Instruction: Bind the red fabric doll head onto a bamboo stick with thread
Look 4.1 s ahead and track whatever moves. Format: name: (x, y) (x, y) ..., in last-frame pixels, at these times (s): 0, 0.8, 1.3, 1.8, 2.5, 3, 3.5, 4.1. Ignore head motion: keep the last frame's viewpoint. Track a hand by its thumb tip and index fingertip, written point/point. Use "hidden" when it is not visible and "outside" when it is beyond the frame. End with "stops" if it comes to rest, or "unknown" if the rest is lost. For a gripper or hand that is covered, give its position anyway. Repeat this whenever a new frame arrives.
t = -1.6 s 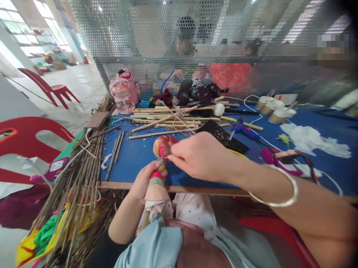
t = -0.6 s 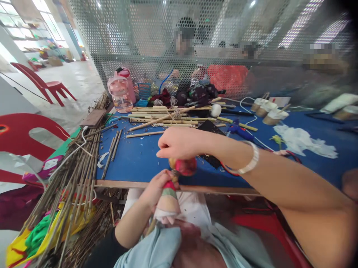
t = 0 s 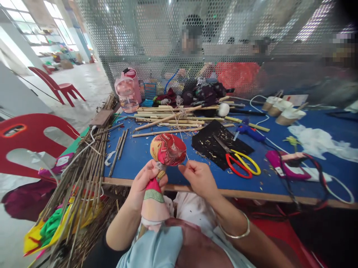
red fabric doll head on bamboo stick: (167, 151) (160, 146) (176, 140) (174, 146) (186, 158) (168, 146) (182, 160) (184, 160)
thin beige thread: (184, 147) (193, 147) (184, 123) (190, 133) (189, 132) (187, 124) (194, 134) (190, 137)
left hand: (157, 168)/(156, 168) (154, 162)/(154, 160) (168, 153)/(167, 161) (174, 159)/(167, 157) (182, 174)/(180, 178) (171, 161)/(168, 167) (174, 176)/(179, 190) unknown
right hand: (181, 166)/(191, 178) (189, 162)/(202, 175) (183, 146)/(183, 135) (184, 148)/(177, 136) (179, 154)/(185, 157) (184, 154)/(185, 142) (190, 165)/(182, 150) (190, 158)/(186, 152)

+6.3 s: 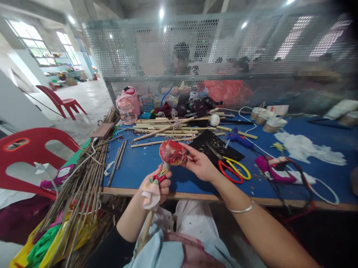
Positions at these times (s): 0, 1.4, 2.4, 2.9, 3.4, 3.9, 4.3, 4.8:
red fabric doll head on bamboo stick: (172, 154) (152, 167) (184, 177) (177, 161) (195, 183) (176, 162) stops
thin beige thread: (176, 136) (198, 94) (182, 143) (175, 174) (178, 159) (181, 147) (183, 149) (187, 159)
left hand: (165, 165)/(170, 179) (147, 178)/(153, 180) (174, 190)/(173, 198) (172, 177)/(173, 181) (183, 195)/(181, 205) (171, 176)/(173, 182) (172, 178)/(174, 183) (171, 179)/(172, 180)
right hand: (181, 163)/(178, 147) outside (177, 176)/(190, 184) (180, 179)/(188, 189) unknown

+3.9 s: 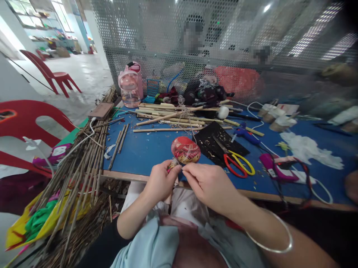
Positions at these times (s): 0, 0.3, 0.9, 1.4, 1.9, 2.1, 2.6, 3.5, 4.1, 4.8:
red fabric doll head on bamboo stick: (185, 151) (186, 154) (183, 153) (187, 155) (208, 179) (198, 171) (182, 153) (179, 151) (183, 149) (182, 144)
thin beige thread: (194, 136) (196, 138) (198, 148) (198, 142) (189, 160) (186, 167) (183, 169) (198, 149) (192, 128) (197, 125)
left hand: (179, 165)/(179, 171) (179, 167)/(179, 172) (178, 168)/(177, 169) (181, 171)/(180, 172) (193, 190)/(192, 195) (189, 182)/(186, 189) (179, 167)/(178, 173) (176, 162)/(170, 173) (173, 159)/(182, 175) (178, 159)/(177, 161)
right hand: (186, 173)/(185, 178) (186, 175)/(180, 178) (188, 174)/(183, 175) (194, 172)/(190, 174) unknown

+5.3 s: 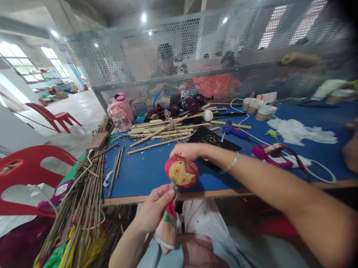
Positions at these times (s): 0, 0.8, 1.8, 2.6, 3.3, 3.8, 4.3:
red fabric doll head on bamboo stick: (181, 173) (170, 161) (173, 163) (202, 191) (173, 163) (190, 179) (184, 174)
thin beige thread: (177, 138) (180, 144) (182, 145) (180, 181) (174, 177) (170, 152) (179, 145)
left hand: (176, 190)/(178, 198) (164, 174)/(172, 183) (152, 178)/(151, 179) (186, 200)/(191, 213) (162, 176)/(166, 190) (175, 189)/(179, 201) unknown
right hand: (175, 167)/(176, 170) (178, 170)/(177, 158) (182, 170)/(176, 154) (171, 171)/(172, 170) (182, 183)/(179, 183) (171, 173)/(173, 175) (175, 178)/(173, 178)

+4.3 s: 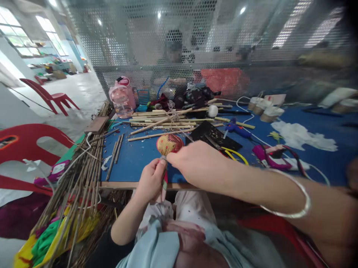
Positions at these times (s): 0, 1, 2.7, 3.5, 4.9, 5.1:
red fabric doll head on bamboo stick: (186, 164) (176, 155) (179, 149) (173, 149) (183, 165) (181, 156)
thin beige thread: (185, 134) (172, 134) (179, 131) (180, 132) (182, 137) (181, 135)
right hand: (177, 166)/(175, 167) (175, 167)/(173, 169) (184, 159)/(186, 138) (181, 158)/(181, 141) (179, 165)/(170, 153) (180, 158)/(173, 149)

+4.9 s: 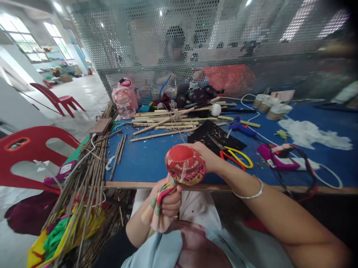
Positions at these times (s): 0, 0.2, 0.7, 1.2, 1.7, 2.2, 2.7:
red fabric doll head on bamboo stick: (184, 165) (182, 157) (179, 164) (154, 151) (170, 148) (170, 151) (193, 176)
thin beige thread: (182, 138) (182, 136) (184, 135) (185, 136) (173, 131) (179, 133) (172, 164)
left hand: (170, 174)/(180, 192) (176, 175)/(168, 162) (175, 176)/(175, 183) (153, 171)/(156, 169) (165, 166)/(172, 169) (169, 162)/(169, 164) (179, 180)/(178, 192)
right hand: (180, 166)/(170, 154) (181, 159)/(174, 150) (178, 152)/(177, 156) (179, 165)/(180, 172) (180, 155)/(178, 138) (181, 158)/(175, 143) (162, 154)/(166, 155)

